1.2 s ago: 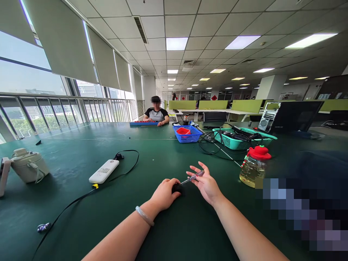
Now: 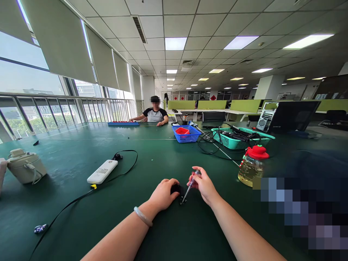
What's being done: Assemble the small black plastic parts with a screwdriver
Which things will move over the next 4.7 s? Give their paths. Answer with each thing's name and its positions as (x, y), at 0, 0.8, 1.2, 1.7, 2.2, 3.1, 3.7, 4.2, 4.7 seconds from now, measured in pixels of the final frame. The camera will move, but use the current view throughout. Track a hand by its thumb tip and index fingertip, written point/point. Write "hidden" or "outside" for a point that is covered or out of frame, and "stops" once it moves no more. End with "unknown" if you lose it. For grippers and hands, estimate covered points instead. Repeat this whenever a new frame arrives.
clear-handled screwdriver: (190, 186) (191, 185) (187, 186) (190, 185) (181, 185) (184, 183) (190, 182) (196, 183) (192, 190)
small black plastic insert with metal contacts: (181, 200) (187, 205) (195, 212) (195, 212) (195, 212) (195, 212) (195, 212) (195, 212) (187, 207)
left hand: (177, 194)/(180, 186) (177, 196)/(180, 186) (178, 195)/(179, 187) (177, 196)/(180, 185) (177, 195)/(178, 189) (178, 194)/(179, 187) (178, 190)/(181, 183) (169, 185)/(176, 184) (181, 191)/(187, 188)
right hand: (189, 171)/(192, 169) (185, 179)/(183, 174) (181, 182)/(178, 180) (184, 178)/(179, 172) (183, 186)/(173, 181) (184, 182)/(175, 176) (185, 177)/(180, 172) (197, 170)/(195, 163) (190, 175)/(189, 172)

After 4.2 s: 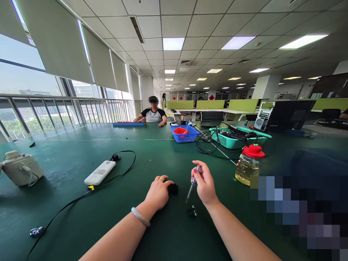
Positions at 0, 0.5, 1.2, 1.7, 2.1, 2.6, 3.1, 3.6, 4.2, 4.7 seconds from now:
clear-handled screwdriver: (193, 183) (189, 190) (197, 185) (196, 187) (195, 188) stops
black plastic housing: (172, 189) (178, 191) (181, 197) (170, 203) (112, 203) (89, 194) (88, 200) stops
small black plastic insert with metal contacts: (192, 212) (185, 207) (184, 206) (172, 208) hidden hidden hidden hidden hidden hidden
left hand: (167, 186)/(174, 184) (178, 191)/(185, 188) (189, 212)/(192, 206) (177, 213)/(177, 208) (117, 203)/(119, 202) (96, 181)/(98, 177) (87, 186)/(91, 183) (84, 195)/(93, 186) (93, 196)/(96, 190) (78, 196)/(83, 192)
right hand: (194, 170)/(192, 163) (187, 175)/(186, 172) (197, 171)/(197, 167) (195, 172)/(195, 168) (195, 174)/(194, 169) stops

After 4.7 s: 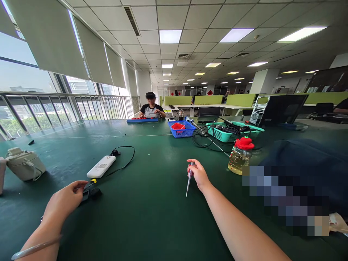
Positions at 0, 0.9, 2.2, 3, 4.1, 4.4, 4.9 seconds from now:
left hand: (82, 188)/(87, 184) (82, 199)/(86, 189) (98, 191)/(95, 188) (91, 197)/(97, 194) (100, 194)/(103, 188) stops

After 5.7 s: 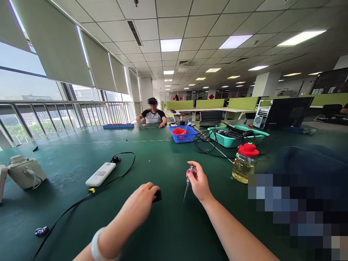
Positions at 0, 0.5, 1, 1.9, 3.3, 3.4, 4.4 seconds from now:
clear-handled screwdriver: (188, 183) (181, 180) (187, 177) (177, 204) (174, 211) (174, 212) (171, 216)
black plastic housing: (157, 196) (175, 189) (171, 191) stops
left hand: (153, 194)/(159, 195) (174, 194)/(178, 186) (174, 196)/(176, 183) (172, 195)/(176, 185) (168, 195)/(175, 187) stops
right hand: (188, 171)/(187, 164) (178, 180)/(174, 175) (183, 175)/(182, 170) (168, 206)/(172, 208) (163, 220)/(173, 221) (163, 221)/(173, 222) (160, 232)/(170, 227)

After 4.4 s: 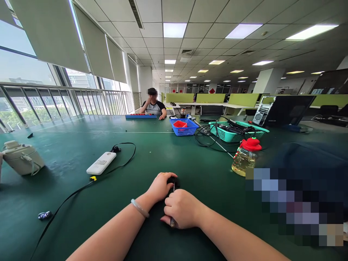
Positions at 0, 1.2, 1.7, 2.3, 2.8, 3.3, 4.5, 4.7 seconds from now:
clear-handled screwdriver: (173, 204) (176, 200) (188, 184) (191, 180) (191, 178) (191, 173) (187, 177) (187, 180)
right hand: (163, 218)/(172, 214) (166, 203)/(175, 206) (183, 179)/(185, 187) (187, 174)/(189, 184) (189, 169)/(189, 181) (188, 167)/(188, 175) (186, 176)/(186, 183) (183, 178)/(183, 184)

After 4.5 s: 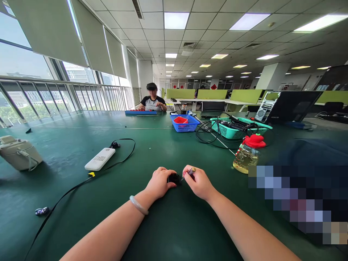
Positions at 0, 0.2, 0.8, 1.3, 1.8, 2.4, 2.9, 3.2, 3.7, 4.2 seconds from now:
clear-handled screwdriver: (188, 174) (187, 177) (188, 172) (208, 163) (204, 165) (201, 166) (203, 165) (201, 167) (198, 169) (197, 169)
black plastic housing: (173, 179) (174, 179) (174, 179) (172, 175) (167, 175) (159, 177) (173, 181) (161, 190) (91, 182) (85, 191)
small black plastic insert with metal contacts: hidden hidden hidden (197, 175) (194, 176) (188, 182) (177, 180) hidden hidden hidden
left hand: (175, 184)/(177, 174) (176, 184)/(177, 174) (176, 184)/(177, 174) (168, 172)/(175, 167) (168, 173)/(171, 173) (189, 193)/(191, 176) (178, 181)/(182, 179) (167, 191)/(170, 188) (99, 179)/(101, 176) (81, 182)/(82, 182)
right hand: (186, 173)/(186, 180) (183, 175)/(183, 181) (184, 169)/(183, 176) (208, 153)/(207, 162) (201, 158)/(204, 169) (200, 159)/(199, 169) (202, 159)/(201, 168) (200, 159)/(199, 168) (196, 162)/(197, 172) (195, 162)/(196, 172)

